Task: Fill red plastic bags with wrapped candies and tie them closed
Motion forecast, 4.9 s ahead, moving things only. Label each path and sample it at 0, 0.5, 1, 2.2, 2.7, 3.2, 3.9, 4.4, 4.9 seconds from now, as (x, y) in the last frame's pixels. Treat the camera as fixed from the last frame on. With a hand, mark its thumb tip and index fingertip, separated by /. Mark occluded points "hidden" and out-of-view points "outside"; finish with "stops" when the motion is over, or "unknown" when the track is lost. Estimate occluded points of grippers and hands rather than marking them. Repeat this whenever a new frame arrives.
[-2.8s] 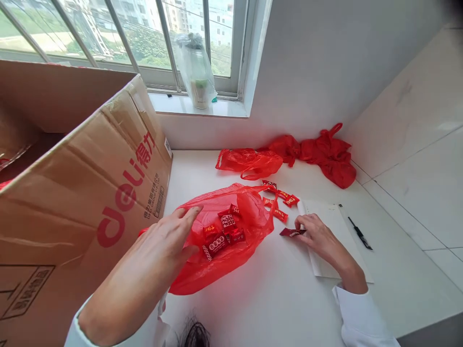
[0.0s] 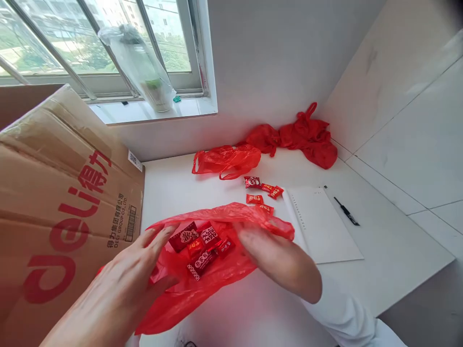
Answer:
red plastic bag of candies: (206, 262) (208, 268) (219, 263) (202, 275) (201, 275) (223, 252) (231, 266) (244, 276) (212, 340)
small red candy with yellow lettering: (276, 193) (276, 193) (277, 196) (200, 281) (197, 254) hidden hidden hidden hidden
left hand: (166, 265)/(179, 229) (166, 285)/(187, 227) (168, 286)/(186, 234) (165, 288)/(184, 232) (151, 304)/(177, 259) (75, 323)/(134, 291) (123, 317)/outside (184, 237)/(181, 290) (229, 295)/(247, 276)

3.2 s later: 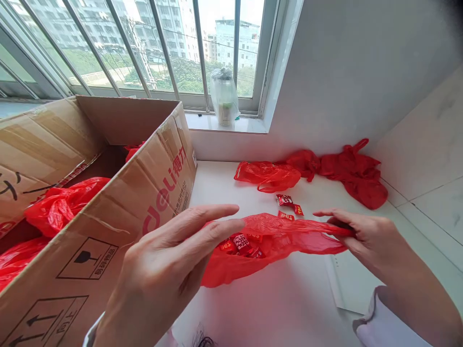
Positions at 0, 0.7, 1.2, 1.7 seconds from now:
red plastic bag of candies: (260, 247) (276, 256) (297, 262) (281, 289)
left hand: (212, 236)/(242, 232) (219, 251)/(179, 177) (269, 212)/(255, 250) (287, 268)/(301, 262)
right hand: (334, 230)/(315, 219) (383, 214)/(387, 194) (391, 217)/(380, 199) (291, 283)/(265, 271)

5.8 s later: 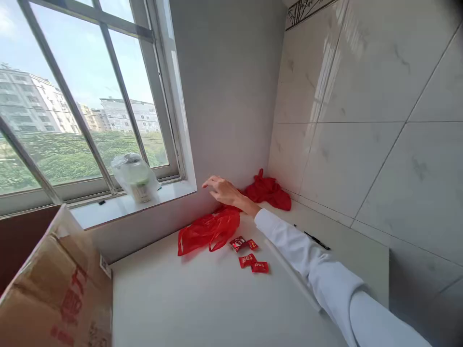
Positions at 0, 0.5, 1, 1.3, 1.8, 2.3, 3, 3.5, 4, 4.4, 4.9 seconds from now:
red plastic bag of assorted candies: (279, 200) (284, 195) (289, 229) (226, 301) (223, 340) (228, 322) (233, 313) (232, 315) (231, 316) (230, 316) (224, 307)
right hand: (214, 189)/(204, 187) (285, 206)/(286, 204) (288, 219)/(286, 224) (243, 273)/(245, 279) (230, 332)/(228, 319) (232, 301)/(230, 308) (233, 300)/(238, 305) (238, 290)/(244, 295) (246, 297)/(234, 277) (237, 272)/(243, 279) (248, 255)/(246, 253)

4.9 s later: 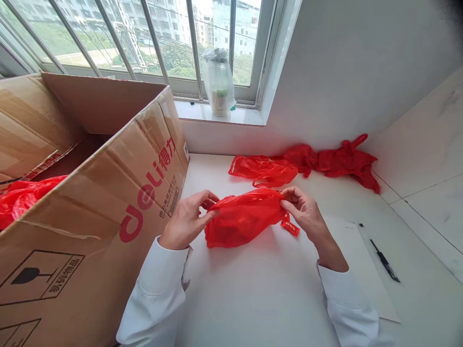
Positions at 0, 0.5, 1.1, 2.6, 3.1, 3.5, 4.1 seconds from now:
red plastic bag of assorted candies: (242, 219) (242, 219) (246, 222) (237, 237) (241, 244) (237, 248) (237, 242)
left hand: (220, 209)/(219, 206) (226, 202)/(229, 206) (227, 205)/(221, 205) unknown
right hand: (282, 201)/(280, 198) (280, 201)/(284, 200) (297, 217)/(301, 201) (245, 277)/(241, 244) (259, 250)/(290, 258) (270, 243)/(264, 244) (261, 230)/(246, 228)

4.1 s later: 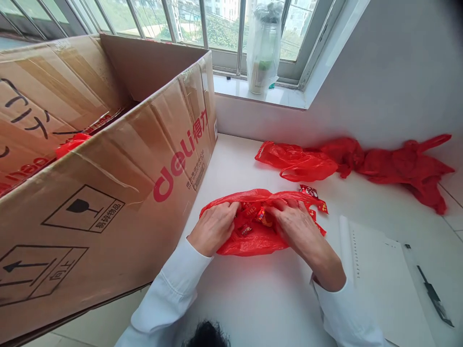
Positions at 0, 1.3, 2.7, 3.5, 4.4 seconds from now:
left hand: (228, 220)/(238, 221) (238, 207)/(251, 202) (235, 211)/(233, 201) (239, 210)/(235, 208) (235, 215)/(232, 207)
right hand: (281, 218)/(265, 213) (281, 234)/(274, 215) unknown

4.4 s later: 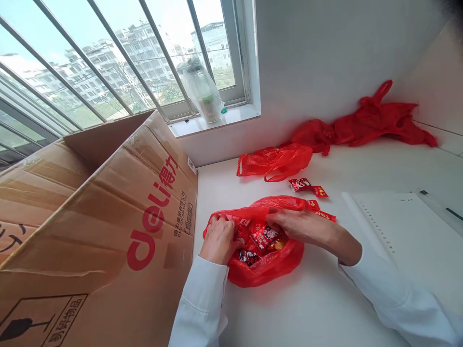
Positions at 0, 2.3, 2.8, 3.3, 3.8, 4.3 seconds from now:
red plastic bag of assorted candies: (260, 243) (263, 231) (260, 235) (262, 235) (255, 238) (266, 238)
red candy with white label: hidden hidden hidden (254, 211) (253, 216) (275, 221)
left hand: (240, 244)/(235, 236) (240, 224)/(260, 203) (230, 234)/(240, 233) (245, 234)/(249, 224) (248, 228)/(246, 222) (246, 228)/(244, 227)
right hand: (288, 223)/(278, 231) (272, 236)/(263, 226) (275, 233)/(258, 227) (271, 215)/(253, 210) (264, 218)/(260, 213) (296, 226)/(284, 228)

